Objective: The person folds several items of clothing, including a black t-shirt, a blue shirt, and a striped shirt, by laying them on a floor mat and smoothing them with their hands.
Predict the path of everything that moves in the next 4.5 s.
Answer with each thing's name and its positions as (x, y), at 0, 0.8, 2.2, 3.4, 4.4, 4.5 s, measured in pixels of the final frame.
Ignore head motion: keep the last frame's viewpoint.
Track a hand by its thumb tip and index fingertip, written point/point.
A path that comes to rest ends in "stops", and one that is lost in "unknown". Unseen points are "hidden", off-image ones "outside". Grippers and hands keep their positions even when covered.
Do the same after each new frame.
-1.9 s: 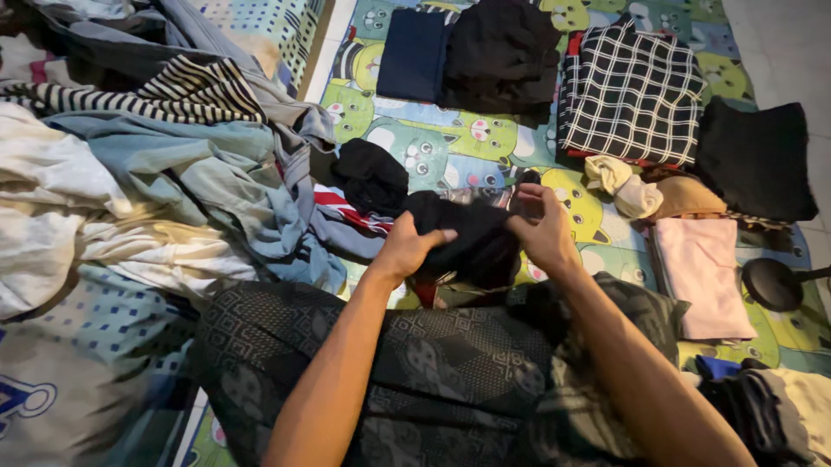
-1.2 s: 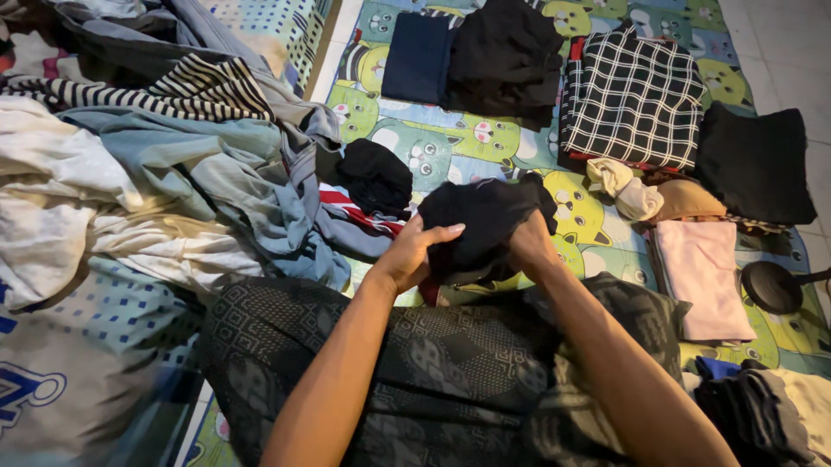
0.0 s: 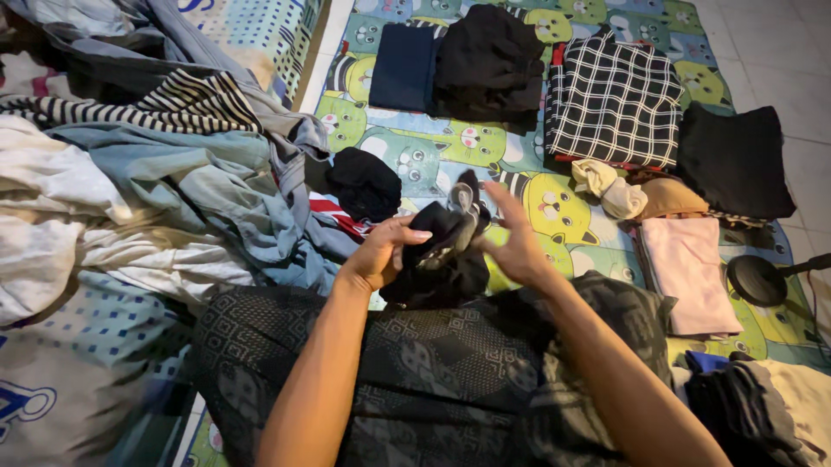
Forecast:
black t-shirt with motorcycle print: (441, 254) (428, 254) (476, 225) (443, 226) (419, 265) (421, 266)
left hand: (419, 235)/(437, 221) (392, 204)/(395, 190) (461, 250)/(447, 238) (316, 194)/(320, 192) (353, 210)/(315, 208) (350, 209)/(315, 207)
right hand: (476, 240)/(488, 192) (480, 254)/(487, 265) (507, 199)/(495, 201) (575, 191)/(571, 213) (496, 249)/(515, 238) (504, 251)/(529, 238)

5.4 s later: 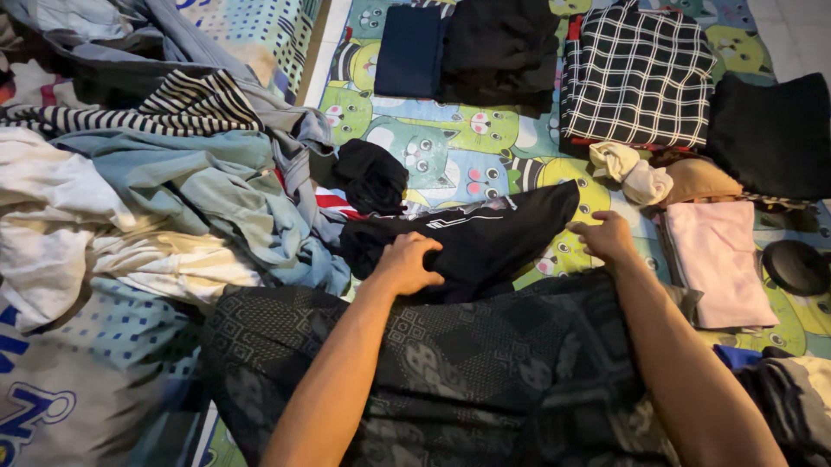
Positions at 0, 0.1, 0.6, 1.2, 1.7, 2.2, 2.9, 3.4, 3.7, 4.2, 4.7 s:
black t-shirt with motorcycle print: (467, 246) (468, 246) (471, 249) (463, 249) (493, 231) (460, 248) (498, 245) (495, 275) (495, 283) (481, 254) (513, 33)
left hand: (439, 282)/(438, 249) (437, 281)/(441, 248) (438, 278)/(428, 273) (386, 227)/(362, 218) (337, 179)/(333, 179) (348, 168)/(348, 172) (339, 183)/(335, 194) (375, 266)/(357, 263) (375, 285)/(363, 284) (354, 189)/(342, 199) outside
right hand: (572, 229)/(591, 216) (558, 237)/(580, 225) (552, 237)/(559, 229) (580, 220)/(583, 216) (685, 170)/(691, 166) (572, 237)/(572, 207) (725, 187)/(696, 178) (663, 242)/(654, 225) (661, 248)/(658, 233) (635, 207)/(641, 208) (813, 7)/outside

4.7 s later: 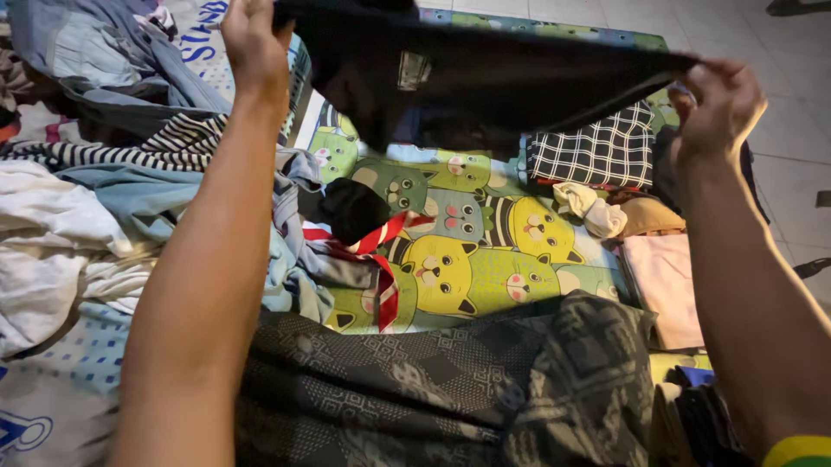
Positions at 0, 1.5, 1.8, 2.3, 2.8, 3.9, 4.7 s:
black t-shirt with motorcycle print: (474, 80) (453, 234) (451, 233) (448, 227) (446, 234) stops
left hand: outside (342, 317)/(335, 313) (351, 310)/(338, 306) (350, 239)/(346, 250) (359, 259)/(354, 263) (362, 267)/(367, 267) (362, 269)/(365, 269)
right hand: (701, 65)/(705, 60) (580, 275)/(581, 280) (570, 282)/(567, 286) (573, 260)/(570, 268) (560, 284)/(552, 287) (525, 287)/(496, 251) (523, 285)/(497, 249)

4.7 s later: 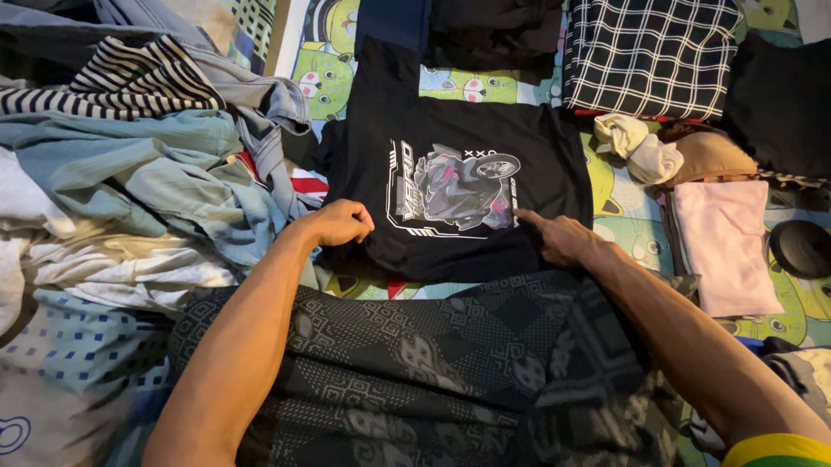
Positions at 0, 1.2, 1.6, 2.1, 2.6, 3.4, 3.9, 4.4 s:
left hand: (362, 231)/(366, 231) (363, 231)/(367, 232) (364, 231)/(367, 232) (364, 231)/(367, 232) (364, 232)/(367, 233) (359, 249)/(352, 255) (319, 143)/(327, 140) (352, 189)/(342, 188)
right hand: (548, 248)/(520, 206) (545, 249)/(520, 209) (547, 250)/(520, 210) (547, 249)/(522, 210) (547, 250)/(520, 209) (593, 209)/(585, 211) (597, 188)/(605, 176) (580, 211)/(581, 211)

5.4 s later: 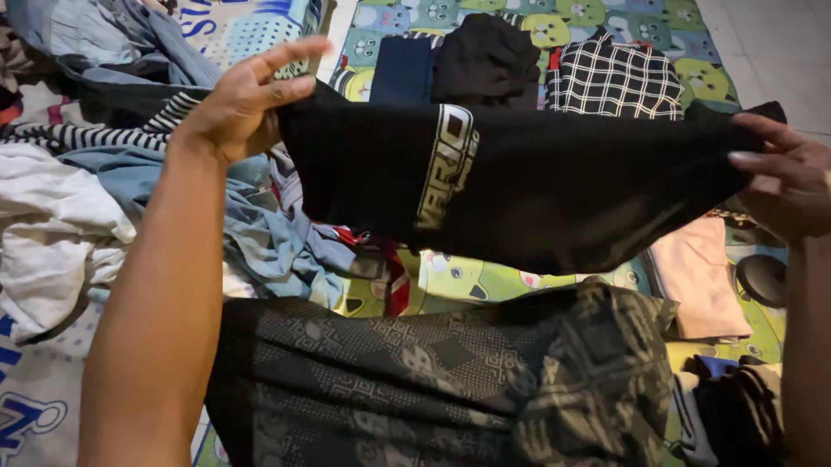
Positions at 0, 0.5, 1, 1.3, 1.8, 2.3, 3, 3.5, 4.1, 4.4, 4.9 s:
black t-shirt with motorcycle print: (500, 179) (499, 79) (468, 177) (464, 210) (463, 217) (468, 216) (457, 214) (464, 214) (457, 218) (457, 216) (464, 210)
left hand: (305, 87)/(323, 53) outside (347, 200)/(350, 194) (343, 253)/(351, 250) (378, 246)/(371, 237) (444, 271)/(432, 231) (404, 249)/(360, 216) (409, 252)/(364, 214) (364, 244)/(356, 228) (362, 253)/(363, 243) (420, 246)/(410, 233)
right hand: (744, 159)/(740, 124) (733, 87)/(730, 74) (618, 225)/(613, 217) (596, 266)/(592, 260) (565, 252)/(579, 228) (525, 286)/(548, 242) (471, 211)/(484, 200) (384, 182)/(384, 152) (432, 225)/(434, 216) (449, 260)/(449, 250) (443, 251)/(443, 233)

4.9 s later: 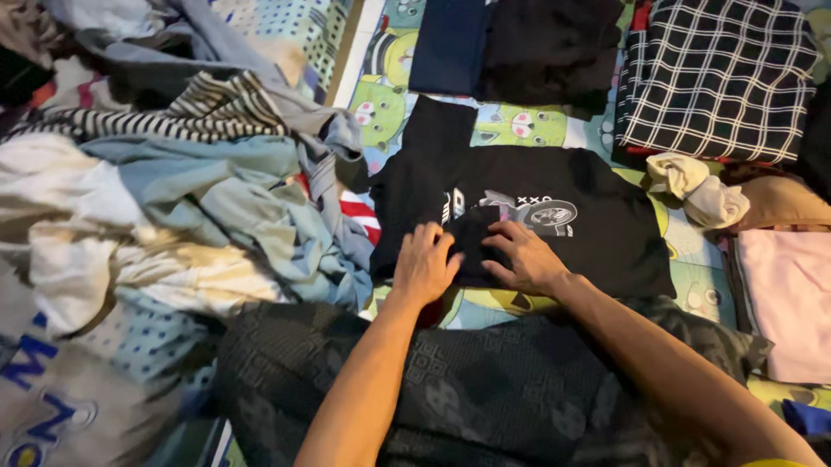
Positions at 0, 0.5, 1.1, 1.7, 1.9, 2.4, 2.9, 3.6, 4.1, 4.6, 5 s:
black t-shirt with motorcycle print: (517, 218) (518, 214) (525, 219) (515, 219) (518, 237) (511, 249) (509, 244) stops
left hand: (463, 258)/(452, 242) (445, 177)/(433, 181) (421, 156)/(392, 120) (413, 135)/(404, 131) (405, 191)/(401, 185) (388, 229)/(377, 231) (390, 235)/(378, 242) (382, 195)/(394, 174) (381, 176)/(382, 171) (390, 190)/(367, 192) (387, 218)/(377, 218)
right hand: (489, 264)/(490, 242) (614, 175)/(616, 165) (632, 165)/(636, 151) (663, 166)/(668, 161) (669, 209)/(670, 194) (670, 241)/(674, 233) (659, 257)/(664, 242) (643, 263)/(640, 228) (642, 262)/(639, 229) (641, 261)/(640, 228) (551, 214)/(560, 194)

